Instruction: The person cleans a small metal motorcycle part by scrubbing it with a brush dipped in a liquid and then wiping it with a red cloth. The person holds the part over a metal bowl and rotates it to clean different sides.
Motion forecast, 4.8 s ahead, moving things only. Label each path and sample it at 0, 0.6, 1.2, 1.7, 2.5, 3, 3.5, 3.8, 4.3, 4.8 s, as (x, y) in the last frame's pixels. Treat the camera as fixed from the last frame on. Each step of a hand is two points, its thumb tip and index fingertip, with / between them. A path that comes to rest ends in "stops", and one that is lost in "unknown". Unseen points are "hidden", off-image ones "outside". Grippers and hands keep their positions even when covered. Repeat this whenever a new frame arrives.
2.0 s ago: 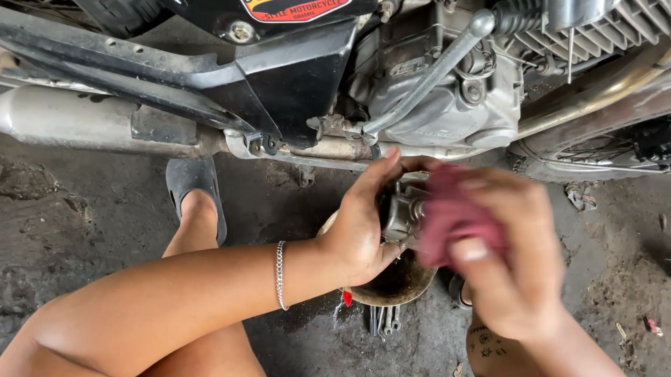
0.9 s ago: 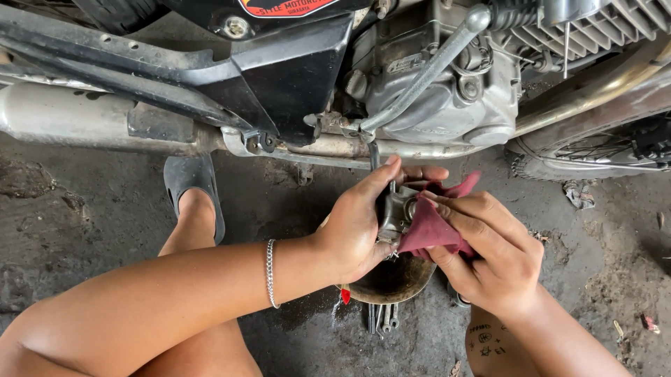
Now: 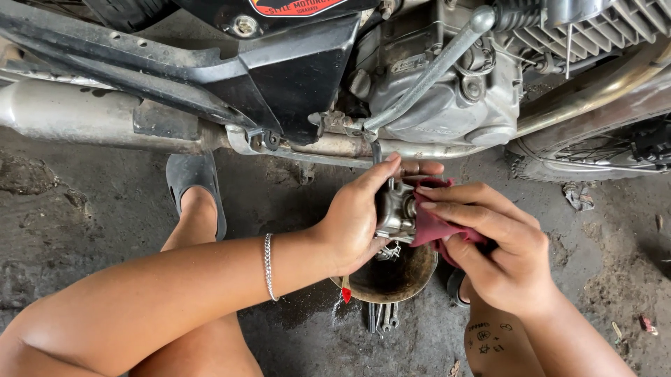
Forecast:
small metal carburetor: (396, 212) (394, 201) (394, 202) (405, 216) (400, 218) (392, 210) (387, 200) (386, 201) (395, 202) (386, 197)
red cloth: (440, 222) (488, 233) (462, 233) (458, 240) (509, 236) (452, 225) (447, 223) (420, 237) (440, 245) (456, 224)
left hand: (396, 154)/(438, 167) (382, 141)/(421, 152) (383, 147)/(418, 159) (391, 163)/(427, 176) (389, 162)/(424, 175) (378, 159)/(413, 163) (364, 154)/(402, 153) (362, 155)/(400, 152) (375, 144)/(416, 149) (362, 157)/(399, 160)
right hand: (444, 229)/(430, 207) (477, 223)/(512, 203) (430, 232)/(444, 222) (427, 240)/(436, 215) (496, 207)/(507, 199) (429, 232)/(426, 213) (422, 227)/(423, 211) (430, 224)/(420, 211) (434, 239)/(445, 222) (396, 235)/(404, 221)

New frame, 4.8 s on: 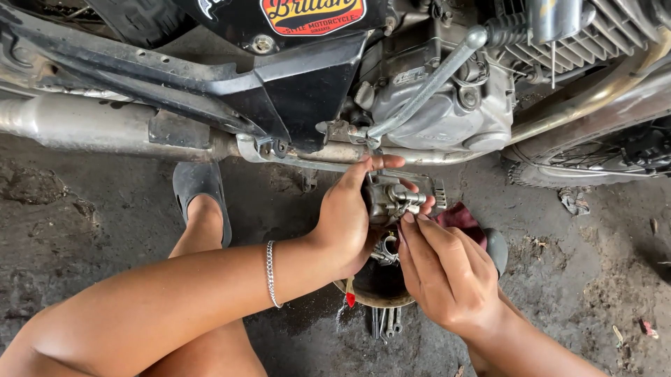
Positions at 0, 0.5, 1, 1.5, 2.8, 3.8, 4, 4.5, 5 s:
small metal carburetor: (390, 200) (384, 205) (389, 209) (394, 213) (400, 282) (392, 253) (393, 258) (397, 259) (398, 251)
red cloth: (458, 223) (455, 223) (455, 227) (471, 244) (459, 273) (438, 261) (464, 273) (437, 251) (497, 262)
left hand: (368, 162)/(402, 165) (365, 167)/(398, 171) (369, 164)/(401, 172) (372, 154)/(411, 168) (430, 216)/(461, 252) (386, 173)/(446, 175) (395, 184)/(444, 182) (397, 178)/(446, 176) (398, 180)/(438, 171)
right hand: (401, 234)/(409, 221) (404, 247)/(399, 229) (407, 262)/(393, 239) (463, 237)/(463, 226) (406, 334)/(429, 278) (395, 309)/(433, 254) (448, 306)/(448, 262) (407, 349)/(420, 225) (459, 270)/(492, 227)

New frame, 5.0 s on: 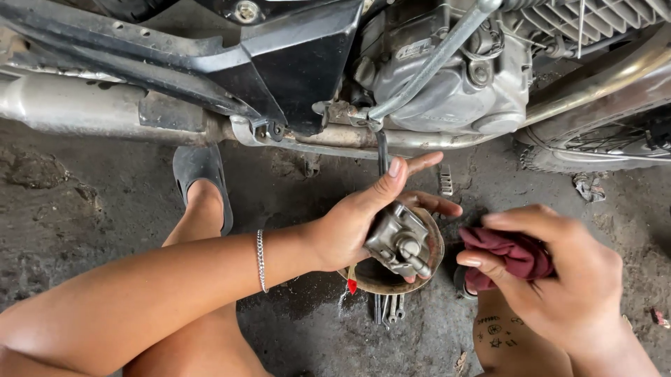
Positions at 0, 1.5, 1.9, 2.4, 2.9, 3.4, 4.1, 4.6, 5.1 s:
small metal carburetor: (398, 241) (423, 226) (456, 232) (451, 199) (438, 203) (419, 207) (412, 197) (399, 192) (400, 187)
red cloth: (505, 254) (469, 242) (509, 239) (508, 227) (504, 234) (500, 225) (485, 248) (421, 268) (428, 254)
left hand: (399, 166)/(444, 156) (405, 153)/(455, 159) (441, 228)/(470, 186) (462, 250)/(466, 146) (439, 203)/(442, 174) (439, 215)/(447, 181) (425, 195)/(417, 174) (410, 182)/(403, 165) (413, 178)/(401, 164)
right hand: (463, 262)/(501, 217) (396, 279)/(456, 189) (478, 248)/(477, 202) (463, 232)/(497, 189) (473, 224)/(482, 196) (472, 218)/(506, 176) (525, 228)/(517, 199) (431, 271)/(412, 243) (435, 239)/(433, 205)

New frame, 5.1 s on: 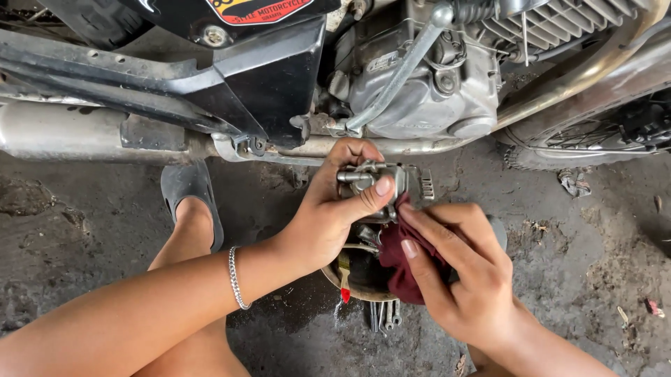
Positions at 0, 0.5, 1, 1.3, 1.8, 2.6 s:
small metal carburetor: (375, 192) (405, 205) (416, 211) (411, 207) (393, 191) (391, 189)
red cloth: (407, 257) (443, 243) (445, 251) (446, 244) (480, 231) (465, 247)
left hand: (387, 183)/(376, 169) (410, 211)/(422, 171) (421, 259)/(422, 189) (424, 259)/(413, 186) (402, 241)/(384, 172) (407, 251)/(368, 170)
right hand: (413, 241)/(409, 208) (446, 206)/(447, 183) (463, 216)/(466, 179) (458, 222)/(463, 187) (518, 201)/(522, 186) (466, 229)/(485, 206)

